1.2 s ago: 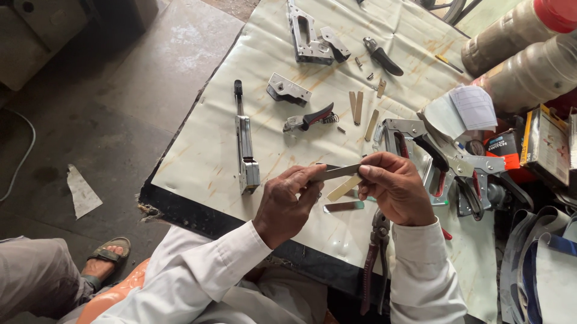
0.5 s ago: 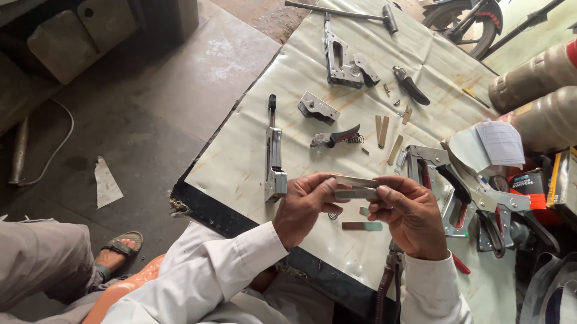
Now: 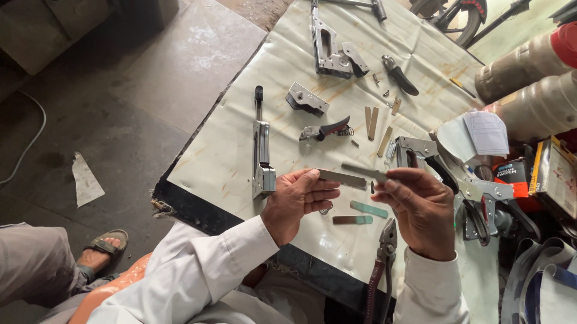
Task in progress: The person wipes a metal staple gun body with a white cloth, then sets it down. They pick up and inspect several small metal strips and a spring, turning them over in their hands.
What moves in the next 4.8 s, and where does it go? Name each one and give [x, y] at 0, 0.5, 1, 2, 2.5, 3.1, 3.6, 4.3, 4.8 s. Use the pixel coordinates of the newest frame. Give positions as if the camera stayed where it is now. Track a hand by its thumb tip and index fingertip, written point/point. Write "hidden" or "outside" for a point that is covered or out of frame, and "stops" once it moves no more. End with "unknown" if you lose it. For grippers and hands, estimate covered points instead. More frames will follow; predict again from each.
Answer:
flat gray metal strip: [342, 178] [339, 182] [335, 187] [342, 205] [338, 198] [340, 184] [341, 180] [337, 181] [332, 182]
flat shiny metal strip: [365, 172] [343, 174] [339, 179] [346, 181] [345, 184] [348, 180] [387, 159] [368, 163] [342, 172]
left hand: [313, 170]/[327, 178] [316, 172]/[328, 176] [316, 172]/[324, 175] [329, 185]/[336, 192] [323, 176]/[331, 177] [320, 170]/[329, 174] [313, 176]/[321, 165] [311, 172]/[313, 165] [313, 174]/[319, 165]
right hand: [392, 184]/[387, 175] [366, 188]/[365, 179] [364, 191]/[363, 182] [350, 195]/[350, 185] [359, 195]/[354, 185] [354, 194]/[354, 186] [400, 166]/[394, 161] [385, 173]/[381, 162] [362, 184]/[353, 170]

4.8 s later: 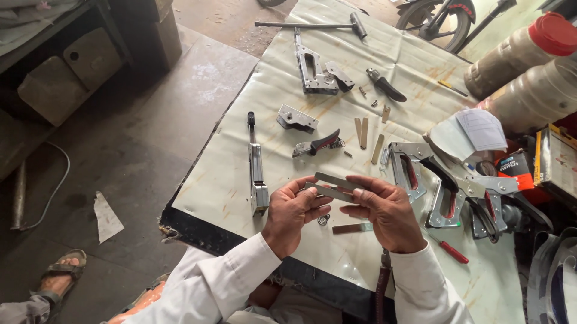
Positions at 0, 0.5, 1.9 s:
flat shiny metal strip: [339, 182] [332, 185] [372, 142]
right hand: [358, 190]/[349, 179] [355, 193]/[340, 184] [399, 152]/[395, 143]

